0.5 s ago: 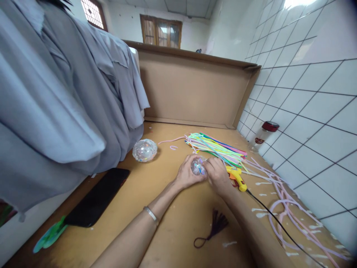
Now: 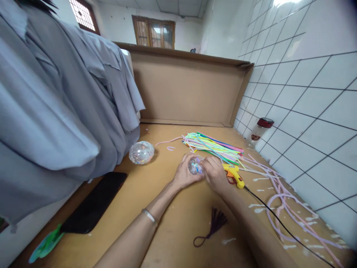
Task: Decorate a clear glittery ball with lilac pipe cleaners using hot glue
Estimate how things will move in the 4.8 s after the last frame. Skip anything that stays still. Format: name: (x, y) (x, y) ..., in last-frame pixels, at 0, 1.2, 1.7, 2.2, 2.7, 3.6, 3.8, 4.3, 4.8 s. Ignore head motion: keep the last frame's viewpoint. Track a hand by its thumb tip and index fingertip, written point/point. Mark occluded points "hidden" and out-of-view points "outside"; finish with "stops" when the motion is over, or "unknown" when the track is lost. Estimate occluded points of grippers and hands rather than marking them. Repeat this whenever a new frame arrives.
right hand: (202, 165)/(198, 166) (204, 165)/(197, 164) (207, 166)/(198, 163) (205, 167)/(195, 164) (202, 168)/(196, 164) (205, 169)/(196, 164) (211, 164)/(204, 162) (212, 149)/(207, 148) (205, 145)/(202, 145)

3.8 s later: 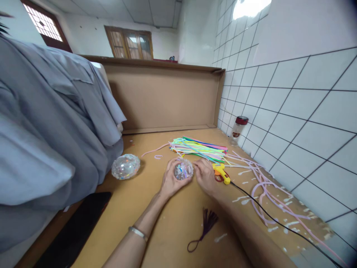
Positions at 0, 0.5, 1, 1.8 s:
right hand: (197, 167)/(191, 165) (198, 151)/(193, 151) (192, 148)/(189, 149) (193, 147)/(191, 149)

